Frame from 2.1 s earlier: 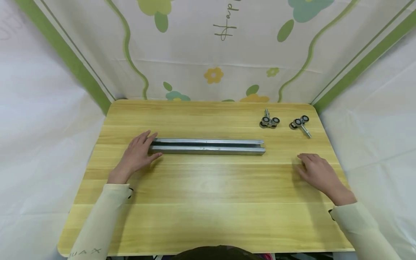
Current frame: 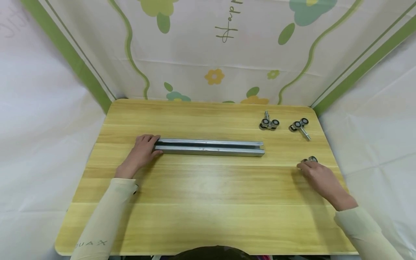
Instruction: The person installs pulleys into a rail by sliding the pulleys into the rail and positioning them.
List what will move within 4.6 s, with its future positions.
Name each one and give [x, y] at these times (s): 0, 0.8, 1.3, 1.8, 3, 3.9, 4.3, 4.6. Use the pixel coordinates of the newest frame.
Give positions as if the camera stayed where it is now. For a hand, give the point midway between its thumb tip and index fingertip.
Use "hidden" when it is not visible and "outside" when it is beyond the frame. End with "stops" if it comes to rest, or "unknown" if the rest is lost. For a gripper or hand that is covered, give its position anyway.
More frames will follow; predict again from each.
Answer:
metal four-wheel pulley with bolt: [312, 162] [311, 167] [311, 168] [310, 168] [302, 165] [282, 154] [274, 151] [271, 151]
right hand: [302, 171] [321, 163] [320, 163] [319, 165] [310, 162] [289, 152] [279, 149] [273, 147]

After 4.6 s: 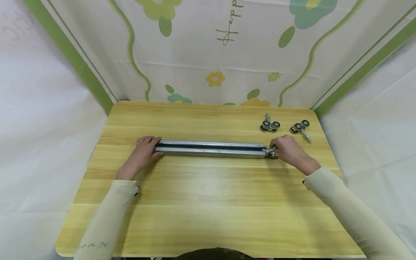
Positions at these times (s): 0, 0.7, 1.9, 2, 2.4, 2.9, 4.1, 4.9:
metal four-wheel pulley with bolt: [271, 152] [266, 152] [260, 150] [259, 150] [255, 149] [251, 148] [242, 147] [241, 148]
right hand: [273, 149] [266, 149] [261, 148] [260, 148] [258, 148] [253, 147] [244, 147] [242, 146]

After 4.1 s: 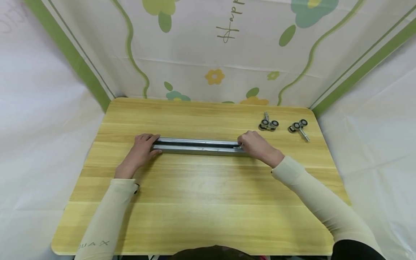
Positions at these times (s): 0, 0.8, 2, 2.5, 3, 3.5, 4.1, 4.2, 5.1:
metal four-wheel pulley with bolt: [240, 146] [240, 146] [230, 146] [221, 145] [216, 145] stops
left hand: [158, 144] [158, 143] [158, 144] [158, 144] [158, 144] [158, 144] [158, 144] [158, 144] [177, 140]
right hand: [243, 145] [241, 145] [229, 145] [221, 145] [215, 145] [215, 143] [236, 150] [238, 150] [242, 150]

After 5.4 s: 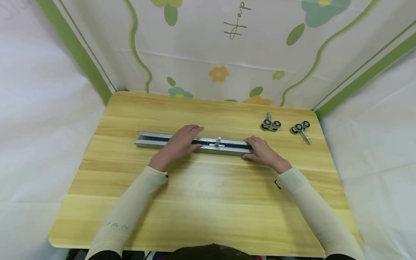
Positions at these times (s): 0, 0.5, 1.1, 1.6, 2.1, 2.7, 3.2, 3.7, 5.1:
metal four-wheel pulley with bolt: [217, 144] [219, 144] [220, 144] [216, 144] [212, 143] [204, 143] [195, 142] [188, 141] [169, 139]
left hand: [202, 137] [225, 142] [222, 143] [218, 142] [213, 141] [204, 139] [197, 140] [190, 139] [169, 137]

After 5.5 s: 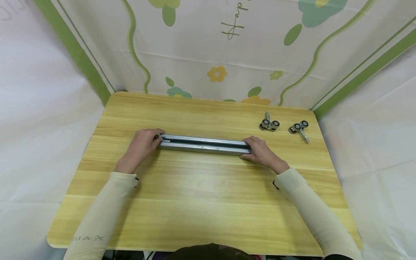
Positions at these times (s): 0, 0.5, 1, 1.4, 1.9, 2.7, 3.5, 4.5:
metal four-wheel pulley with bolt: [162, 139] [161, 138] [160, 138] [155, 138] [150, 137] stops
left hand: [161, 137] [160, 136] [158, 136] [153, 136] [148, 135] [146, 135] [141, 138] [144, 138]
right hand: [242, 150] [242, 150] [242, 150] [242, 150] [242, 150] [242, 150] [284, 135] [304, 139]

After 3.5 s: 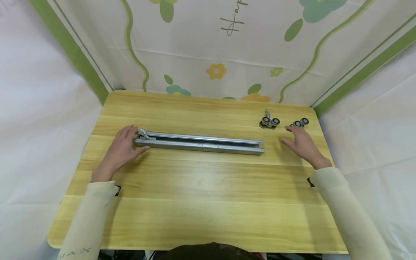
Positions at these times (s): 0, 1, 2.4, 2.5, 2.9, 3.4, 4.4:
metal four-wheel pulley with bolt: [300, 124] [299, 126] [300, 129] [300, 129] [300, 133] [296, 136] [294, 143]
right hand: [284, 133] [305, 136] [307, 139] [308, 139] [309, 135] [306, 135] [302, 142]

